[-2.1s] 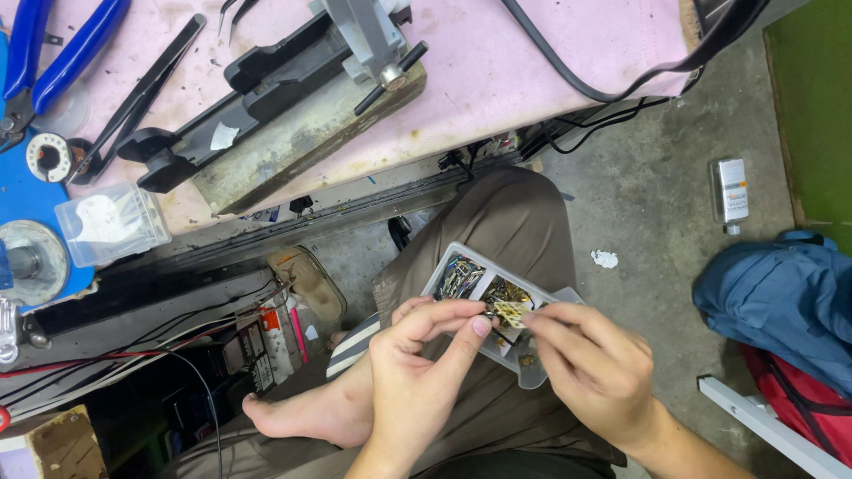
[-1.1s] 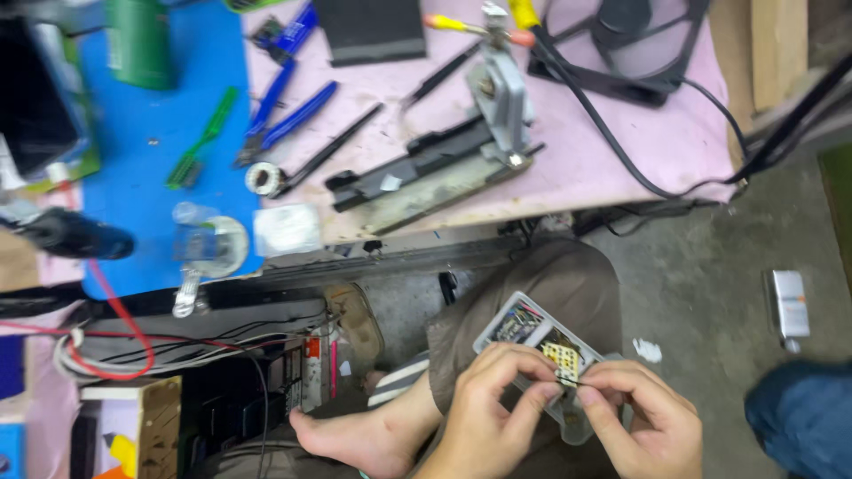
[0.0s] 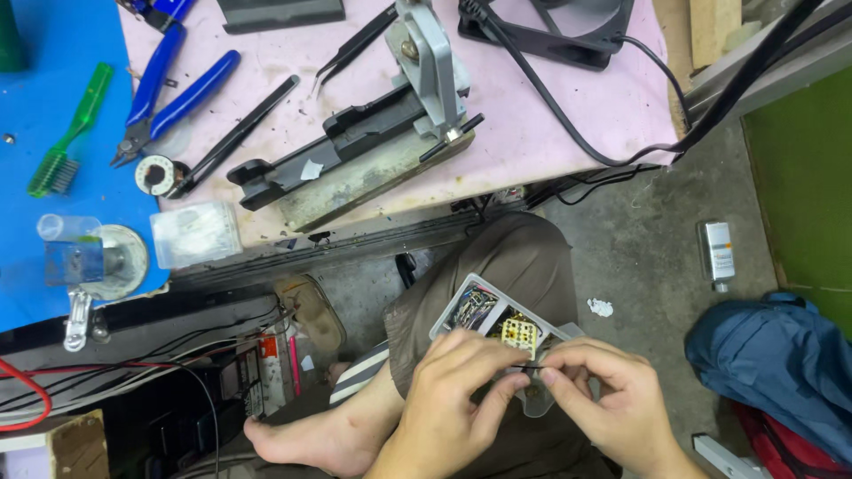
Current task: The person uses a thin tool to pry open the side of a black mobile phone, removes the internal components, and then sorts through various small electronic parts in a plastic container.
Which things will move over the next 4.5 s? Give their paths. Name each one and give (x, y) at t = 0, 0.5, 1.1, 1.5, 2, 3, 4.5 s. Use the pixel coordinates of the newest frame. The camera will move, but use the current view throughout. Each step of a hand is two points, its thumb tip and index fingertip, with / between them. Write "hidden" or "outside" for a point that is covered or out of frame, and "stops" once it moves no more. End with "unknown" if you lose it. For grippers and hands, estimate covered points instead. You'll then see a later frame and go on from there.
clear plastic compartment box: (503, 339) (503, 339) (514, 343) (516, 334) (515, 334) (521, 336) (529, 334)
white sheet of dome switches: (520, 334) (520, 334) (524, 341) (519, 337) (516, 328) (518, 332) (543, 357)
small thin black phone part: (528, 369) (538, 390) hidden hidden hidden hidden hidden
left hand: (523, 380)/(522, 358) (526, 389)/(523, 380) (508, 355)/(521, 319) (492, 350)/(507, 323) (501, 389)/(518, 365) (501, 363)/(501, 348) (522, 347)/(516, 320)
right hand: (547, 374)/(547, 366) (554, 392)/(541, 385) (567, 336)/(565, 314) (571, 334)/(572, 315) (561, 371)/(573, 343) (527, 351)/(540, 339) (544, 366)/(542, 350)

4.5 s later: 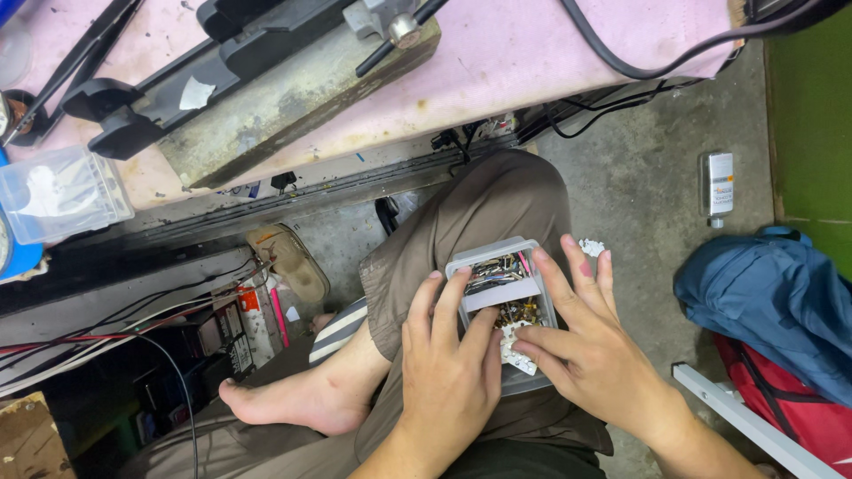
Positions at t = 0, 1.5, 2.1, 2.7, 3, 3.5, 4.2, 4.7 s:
white sheet of dome switches: (519, 349) (525, 357) (530, 352) (537, 350) (537, 350) (537, 350) (537, 361) (562, 337)
left hand: (496, 335)/(491, 306) (508, 331)/(518, 293) (503, 330)/(498, 317) (492, 339)/(490, 323) (493, 333)/(487, 313) (518, 328)/(516, 310) (501, 336)/(499, 311) (492, 365)/(480, 339)
right hand: (520, 355)/(519, 337) (523, 343)/(533, 324) (539, 331)/(553, 308) (543, 329)/(539, 306) (552, 330)/(543, 307) (549, 328)/(546, 306) (528, 394)/(525, 334) (545, 356)/(546, 312)

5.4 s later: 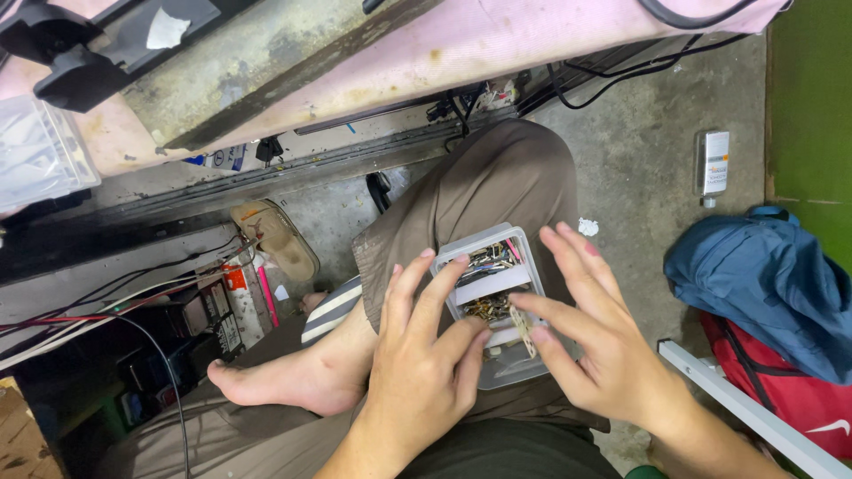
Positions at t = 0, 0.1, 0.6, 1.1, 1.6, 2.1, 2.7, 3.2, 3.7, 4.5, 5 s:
clear plastic compartment box: (497, 306) (497, 306) (497, 306) (496, 305) (501, 301) (497, 298) (503, 304) (502, 307) (482, 317) stops
white sheet of dome switches: (523, 329) (522, 323) (515, 318) (500, 306) (518, 293) (511, 297) (503, 301) stops
second white sheet of dome switches: (501, 338) (501, 338) (497, 302) hidden hidden hidden hidden hidden hidden hidden hidden
narrow strip of tiny switches: hidden hidden hidden hidden hidden hidden (522, 321) (523, 328) (523, 348) (439, 447) outside
left hand: (483, 340)/(481, 325) (483, 329)/(477, 314) (482, 320)/(477, 306) (482, 331)/(486, 310) (492, 319)/(497, 292) (508, 318)/(512, 288) (513, 322)/(513, 311) (508, 329)/(508, 314) (505, 351)/(521, 323) outside/(335, 435) outside
right hand: (537, 331)/(518, 297) (533, 321)/(521, 288) (525, 321)/(531, 299) (519, 326)/(522, 308) (536, 303)/(535, 281) (533, 303)/(527, 275) (526, 331)/(524, 308) (535, 335)/(537, 327) (534, 360)/(541, 354) (468, 456)/(466, 456) outside

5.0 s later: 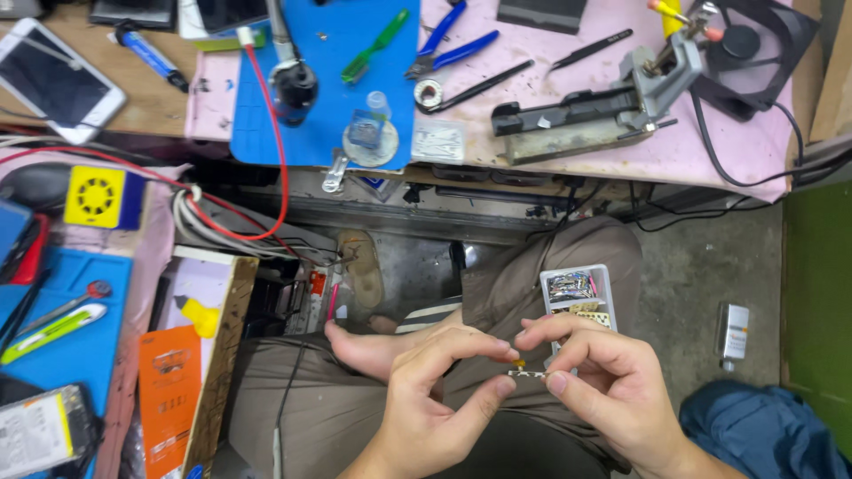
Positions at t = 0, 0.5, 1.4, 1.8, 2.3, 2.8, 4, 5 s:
narrow strip of tiny switches: (528, 375) (496, 405) hidden hidden hidden hidden hidden (558, 325)
left hand: (508, 385)/(505, 349) (481, 400)/(469, 372) (434, 370)/(433, 365) (431, 378)/(424, 373) (430, 379)/(421, 373) (399, 395)/(391, 381) (381, 345)/(377, 337) (550, 340)/(551, 326)
right hand: (553, 381)/(556, 387) (515, 414)/(510, 411) (524, 279)/(523, 257) (529, 60)/(510, 57) (524, 71)/(495, 62) (498, 66)/(492, 72) (405, 26)/(421, 10) (561, 346)/(565, 317)

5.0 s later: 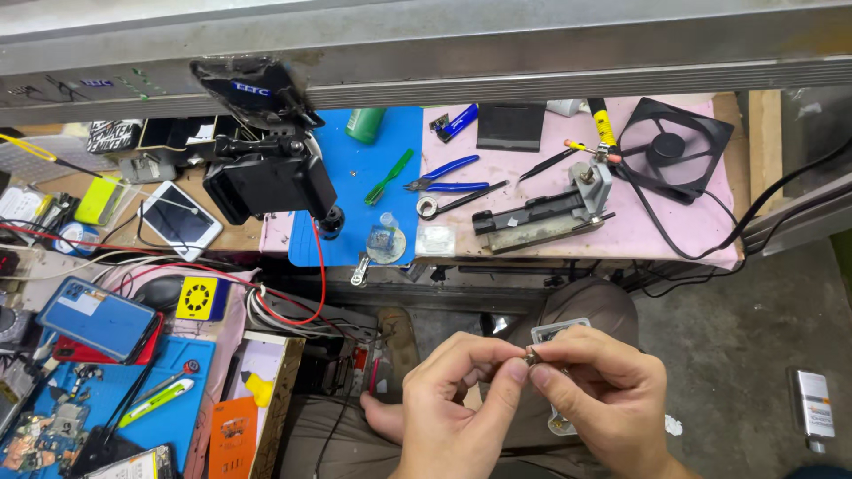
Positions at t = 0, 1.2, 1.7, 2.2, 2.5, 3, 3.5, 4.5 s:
narrow strip of tiny switches: (530, 357) (524, 360) (521, 358) (517, 365) (516, 370) (513, 376) (505, 375) (510, 382)
left hand: (520, 366)/(520, 355) (513, 370)/(512, 362) (508, 369)/(506, 357) (508, 373)/(507, 363) (505, 381)/(502, 372) (500, 381)/(503, 370) (500, 382)/(493, 366) (498, 390)/(500, 374)
right hand: (539, 375)/(537, 351) (535, 380)/(532, 361) (532, 378)/(529, 357) (523, 386)/(520, 367) (524, 395)/(523, 378) (518, 391)/(523, 369) (515, 383)/(525, 365) (519, 397)/(527, 370)

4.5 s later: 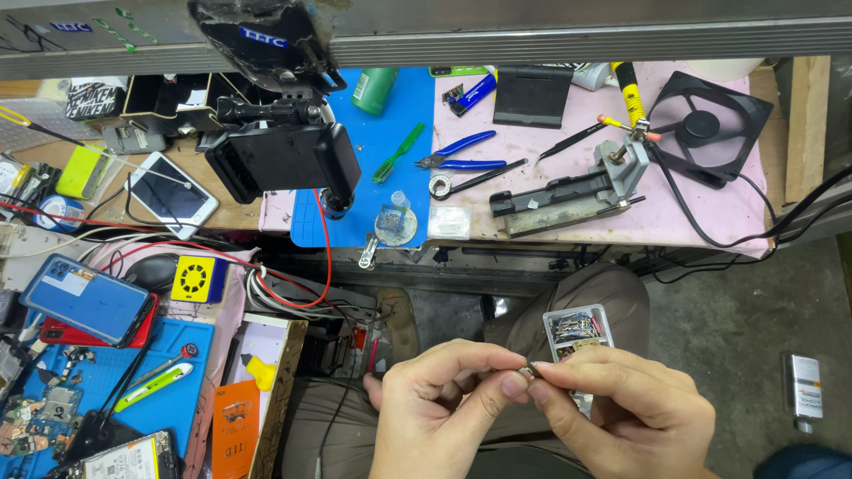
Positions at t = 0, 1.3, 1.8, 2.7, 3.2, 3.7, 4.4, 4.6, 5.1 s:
narrow strip of tiny switches: (528, 373) (521, 373) (519, 371) (518, 363) (524, 360) (529, 350) (527, 350) stops
left hand: (515, 381)/(517, 364) (501, 375)/(500, 370) (502, 373)/(486, 361) (511, 370)/(503, 361) (514, 369)/(508, 370) (506, 382)/(495, 380) (492, 370)/(489, 375) (482, 355)/(486, 365) (482, 356)/(491, 361)
right hand: (538, 389)/(549, 362) (536, 397)/(533, 372) (531, 389)/(532, 366) (523, 370)/(532, 348) (534, 385)/(534, 358) (558, 356)/(558, 330) (561, 354)/(565, 335) stops

